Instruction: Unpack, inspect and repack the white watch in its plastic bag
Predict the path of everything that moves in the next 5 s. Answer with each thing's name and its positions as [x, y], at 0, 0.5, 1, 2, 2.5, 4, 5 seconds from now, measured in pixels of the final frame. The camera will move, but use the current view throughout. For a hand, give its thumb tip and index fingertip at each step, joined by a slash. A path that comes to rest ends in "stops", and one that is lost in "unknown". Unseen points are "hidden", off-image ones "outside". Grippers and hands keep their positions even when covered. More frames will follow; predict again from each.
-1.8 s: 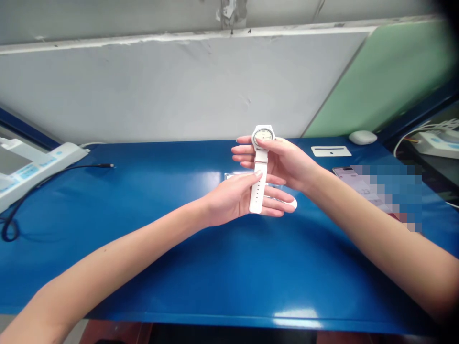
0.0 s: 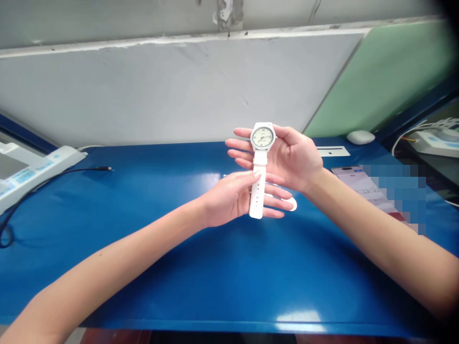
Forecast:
white wristwatch: [261, 157] [262, 154] [263, 158] [265, 156] [266, 147] [264, 164] [258, 164]
left hand: [267, 172]/[287, 182] [270, 169]/[280, 177] [272, 180]/[290, 190] [264, 174]/[286, 190] [252, 156]/[270, 161] [271, 178]/[284, 193] [265, 175]/[278, 189]
right hand: [268, 121]/[238, 132] [266, 114]/[251, 128] [256, 135]/[237, 137] [273, 115]/[252, 132] [277, 107]/[261, 131] [269, 116]/[244, 137] [262, 123]/[243, 140]

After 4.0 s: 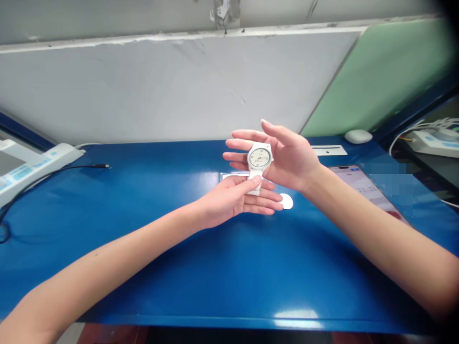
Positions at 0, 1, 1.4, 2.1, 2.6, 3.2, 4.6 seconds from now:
white wristwatch: [259, 162] [254, 162] [254, 162] [254, 163] [253, 152] [260, 183] [266, 186]
left hand: [266, 176]/[279, 191] [260, 173]/[273, 187] [260, 173]/[277, 192] [260, 175]/[276, 192] [253, 164]/[261, 171] [250, 189]/[258, 181] [248, 197]/[249, 173]
right hand: [264, 114]/[238, 135] [257, 121]/[238, 138] [255, 125]/[236, 142] [254, 127]/[233, 142] [268, 117]/[248, 129] [274, 192]/[262, 177] [282, 195]/[268, 186]

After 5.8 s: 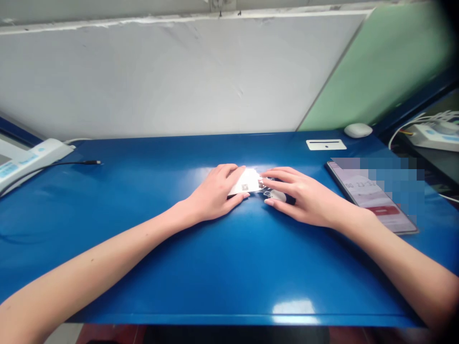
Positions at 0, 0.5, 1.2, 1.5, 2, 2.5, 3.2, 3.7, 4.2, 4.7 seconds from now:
left hand: [247, 195]/[246, 171] [247, 195]/[246, 171] [248, 195]/[246, 172] [248, 195]/[247, 172] [248, 197]/[247, 174] [249, 205]/[246, 172] stops
right hand: [270, 201]/[259, 184] [272, 200]/[260, 184] [271, 197]/[262, 180] [270, 199]/[261, 184] [262, 212]/[256, 191] [271, 191]/[265, 170] [266, 197]/[254, 184] [265, 196]/[253, 182] [263, 196]/[256, 182] [268, 192]/[256, 183]

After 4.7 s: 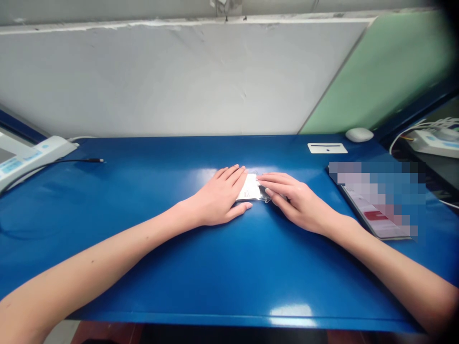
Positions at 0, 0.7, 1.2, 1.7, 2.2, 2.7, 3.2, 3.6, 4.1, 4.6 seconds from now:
left hand: [251, 207]/[248, 174] [251, 206]/[249, 175] [250, 206]/[248, 175] [251, 204]/[249, 175] [250, 201]/[250, 175] [248, 203]/[252, 177] [242, 202]/[235, 170] [236, 207]/[235, 170] stops
right hand: [270, 193]/[257, 184] [269, 195]/[255, 183] [267, 195]/[255, 183] [258, 202]/[250, 185] [256, 201]/[249, 182] [261, 196]/[247, 178] [266, 194]/[258, 176] [270, 199]/[266, 170] [273, 199]/[268, 168] [275, 202]/[269, 170]

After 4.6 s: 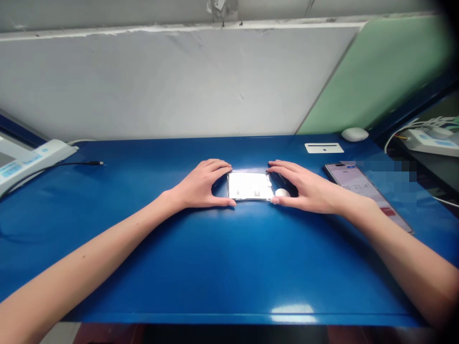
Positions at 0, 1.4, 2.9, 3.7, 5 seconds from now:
clear plastic bag with round tag: [250, 185] [255, 180] [259, 199] [257, 191] [256, 191]
left hand: [236, 209]/[236, 171] [241, 191]/[247, 176] [245, 217]/[247, 175] [246, 218]/[244, 171] [247, 221]/[243, 169]
right hand: [273, 202]/[267, 171] [282, 177]/[271, 176] [271, 221]/[260, 176] [268, 212]/[263, 169] [270, 213]/[263, 166]

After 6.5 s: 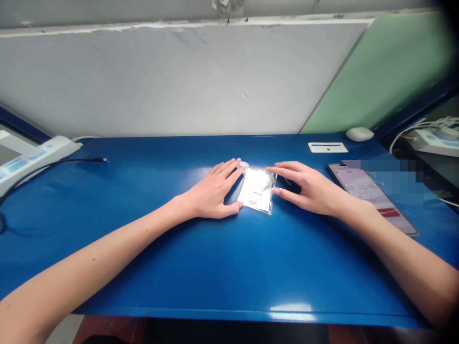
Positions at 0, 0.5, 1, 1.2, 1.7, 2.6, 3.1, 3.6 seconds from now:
left hand: [240, 204]/[248, 169] [234, 181]/[238, 167] [246, 206]/[244, 172] [243, 204]/[242, 170] stops
right hand: [276, 190]/[267, 170] [277, 193]/[266, 175] [276, 200]/[267, 170] [277, 201]/[269, 171] stops

